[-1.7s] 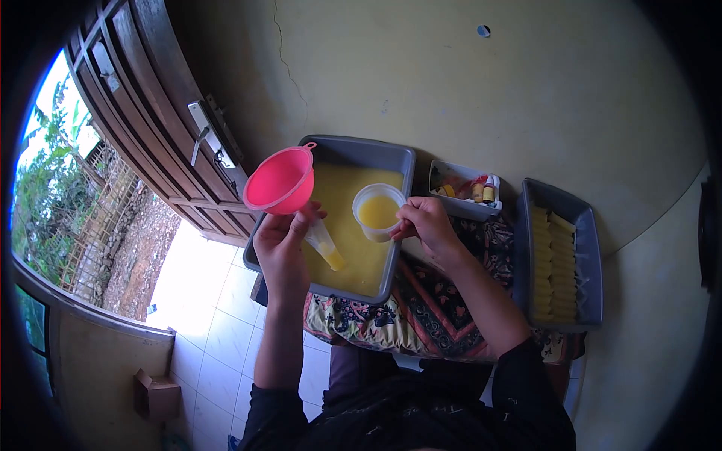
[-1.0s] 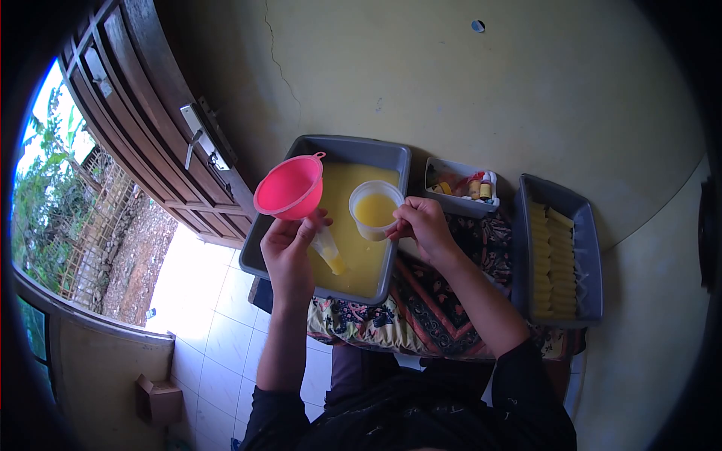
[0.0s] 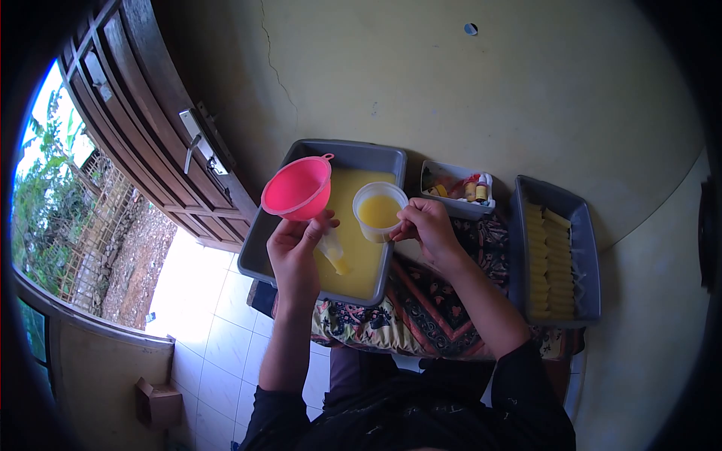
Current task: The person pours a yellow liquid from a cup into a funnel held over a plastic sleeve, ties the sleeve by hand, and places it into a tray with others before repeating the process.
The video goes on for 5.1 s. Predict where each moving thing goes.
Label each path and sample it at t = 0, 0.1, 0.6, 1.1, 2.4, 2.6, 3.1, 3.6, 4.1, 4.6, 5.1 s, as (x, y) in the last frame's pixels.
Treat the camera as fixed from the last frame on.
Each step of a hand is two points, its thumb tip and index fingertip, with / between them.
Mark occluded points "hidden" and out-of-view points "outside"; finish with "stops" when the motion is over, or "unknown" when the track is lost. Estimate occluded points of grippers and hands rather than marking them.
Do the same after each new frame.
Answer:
pink plastic funnel: (298, 189) (306, 186) (458, 198) (489, 267) (504, 256) (502, 256) (457, 225) (444, 221) (489, 242) (492, 231) (486, 238)
translucent plastic cup: (380, 210) (388, 210) (483, 225) (541, 232) (543, 216) (543, 216) (507, 225) (476, 238) (478, 242) stops
plastic sleeve of yellow liquid: (333, 253) (340, 253) (463, 278) (476, 302) (483, 299) (480, 300) (453, 280) (445, 274) (461, 285) (464, 282) (469, 288)
left hand: (320, 216)/(322, 207) (328, 214)/(330, 205) (465, 239)/(466, 224) (487, 290)/(489, 279) (502, 280)/(501, 267) (499, 281)/(499, 268) (464, 251)/(464, 246) (452, 244)/(451, 240) (478, 266)/(479, 252) (477, 257)/(474, 248) (485, 275)/(484, 270)
right hand: (401, 207)/(406, 218) (409, 209)/(414, 219) (499, 227)/(502, 240) (556, 243)/(556, 255) (557, 228)/(561, 245) (558, 226)/(562, 243) (517, 235)/(518, 245) (484, 241)/(484, 251) (499, 263)/(512, 245) (488, 241)/(499, 236) (478, 289)/(484, 267)

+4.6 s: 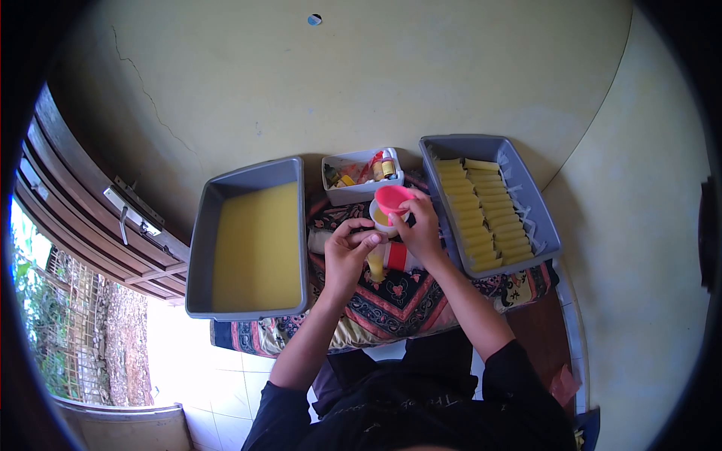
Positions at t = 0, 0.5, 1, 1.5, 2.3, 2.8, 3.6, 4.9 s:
plastic sleeve of yellow liquid: (375, 262) (381, 266) (404, 285) (405, 272) (398, 253) (406, 256) (407, 259) (401, 250)
left hand: (378, 233)/(373, 226) (391, 248)/(389, 243) (395, 278)/(395, 263) (397, 262)/(402, 253) (385, 231)/(395, 232) (393, 239)/(401, 237) (396, 248)/(404, 252) (379, 232)/(391, 233)
right hand: (395, 212)/(405, 203) (392, 263)/(391, 240) (406, 261)/(407, 257) (407, 243)/(406, 242) (398, 211)/(398, 216) (402, 213)/(406, 218) (401, 221)/(402, 224) (406, 226)/(401, 222)

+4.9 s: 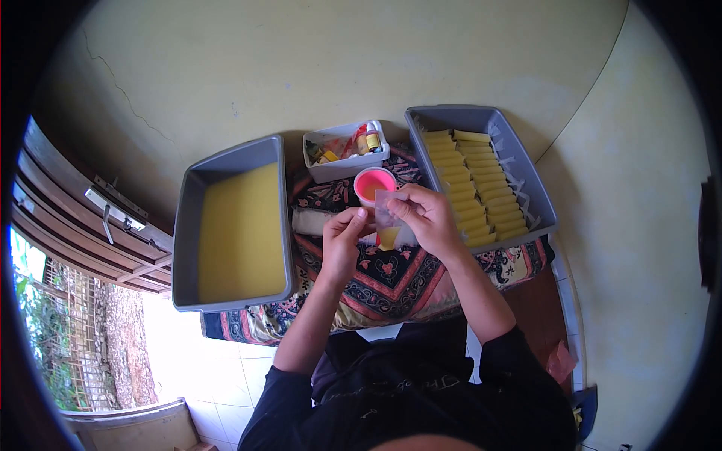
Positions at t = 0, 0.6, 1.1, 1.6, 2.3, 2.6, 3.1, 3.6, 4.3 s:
plastic sleeve of yellow liquid: (387, 228) (384, 242) (382, 247) (374, 251) (374, 262) (384, 266) (377, 263) (386, 261) (386, 253)
left hand: (363, 209)/(376, 209) (372, 232)/(403, 230) (388, 236)/(395, 247) (384, 232)/(385, 242) (386, 242)/(389, 248) (392, 246)/(399, 246) (385, 252)/(381, 261) (393, 249)/(393, 244) (391, 254)/(390, 249)
right hand: (391, 202)/(386, 197) (388, 213)/(384, 215) (400, 204)/(395, 207) (397, 229)/(388, 216) (392, 246)/(396, 242) (398, 230)/(399, 241) (407, 227)/(416, 244) (405, 221)/(398, 230) (395, 240)/(401, 239)

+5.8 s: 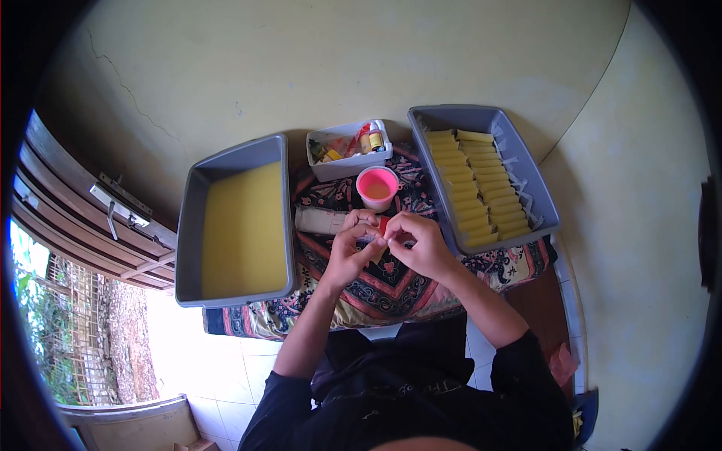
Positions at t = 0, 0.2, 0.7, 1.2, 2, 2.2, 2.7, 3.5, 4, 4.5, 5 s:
plastic sleeve of yellow liquid: (378, 251) (372, 247) (373, 250) (369, 215) (371, 241) (373, 240) (372, 235) (384, 228) (393, 251) (383, 243) (385, 248)
left hand: (383, 239)/(381, 237) (381, 240)/(376, 233) (378, 233)/(374, 225) (369, 208)/(364, 198) (367, 221)/(368, 213) (372, 220)/(371, 213) (373, 216)/(370, 209) (384, 229)/(376, 219) (386, 244)/(373, 232) (381, 244)/(368, 234) (382, 237)/(376, 231)
right hand: (389, 239)/(390, 234) (387, 239)/(388, 232) (382, 227)/(383, 217) (376, 206)/(371, 191) (375, 213)/(378, 209) (381, 207)/(381, 210) (374, 214)/(373, 206) (393, 202)/(397, 210) (394, 218)/(397, 223) (391, 228)/(394, 233) (386, 226)/(387, 230)

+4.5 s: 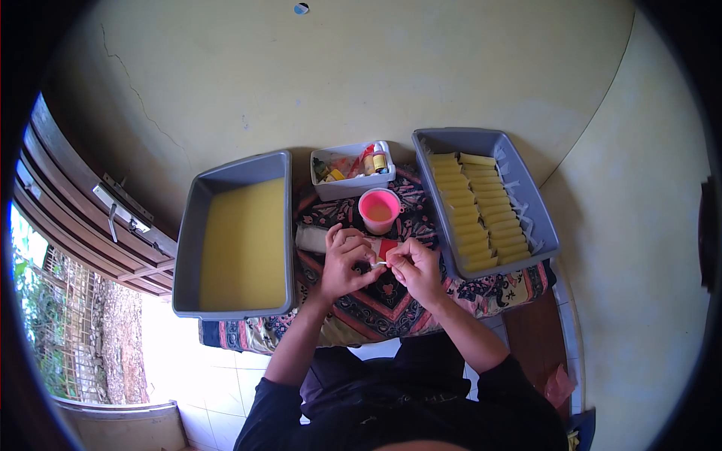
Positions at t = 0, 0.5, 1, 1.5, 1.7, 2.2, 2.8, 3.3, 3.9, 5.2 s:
plastic sleeve of yellow liquid: (384, 266) (385, 271) (388, 269) (386, 272) (388, 273) (390, 243) (447, 222) (462, 213) (484, 175) (482, 163)
left hand: (381, 266)/(369, 256) (382, 260)/(377, 253) (388, 260)/(388, 253) (388, 262)/(389, 256) (389, 262)/(391, 255) (366, 232)/(371, 231) (412, 231)/(411, 226) (429, 197)/(435, 197) (473, 167)/(472, 167) (471, 163)/(470, 156)
right hand: (391, 251)/(395, 256) (387, 249)/(387, 253) (400, 236)/(402, 242) (391, 229)/(397, 238) (394, 227)/(399, 236) (409, 248)/(412, 228) (448, 225)/(446, 212) (470, 222)/(470, 199) (497, 168)/(499, 163) (492, 161)/(492, 158)

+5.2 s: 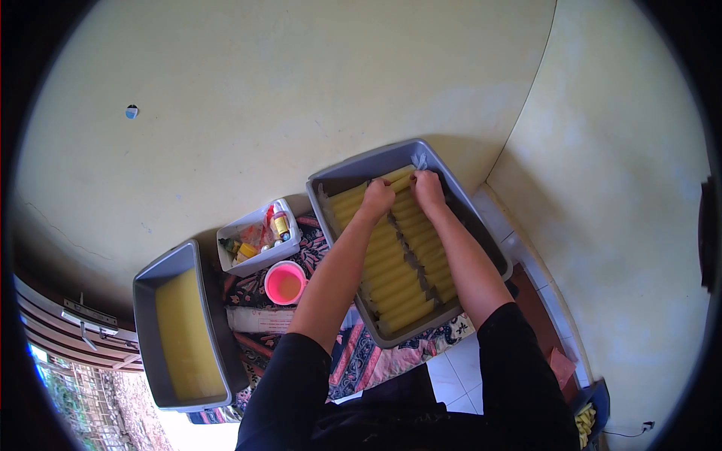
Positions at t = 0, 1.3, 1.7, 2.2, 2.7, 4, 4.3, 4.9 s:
left hand: (386, 190)/(385, 179) (394, 189)/(385, 182) (389, 186)/(386, 181) (385, 192)/(380, 189) (339, 241)/(342, 234) (316, 333)/(315, 320) stops
right hand: (413, 177)/(413, 173) (418, 180)/(414, 179) (408, 185)/(413, 176) (407, 185)/(413, 180) (380, 208)/(389, 199) (337, 322)/(332, 317) (330, 321)/(327, 318) (314, 317)/(310, 315)

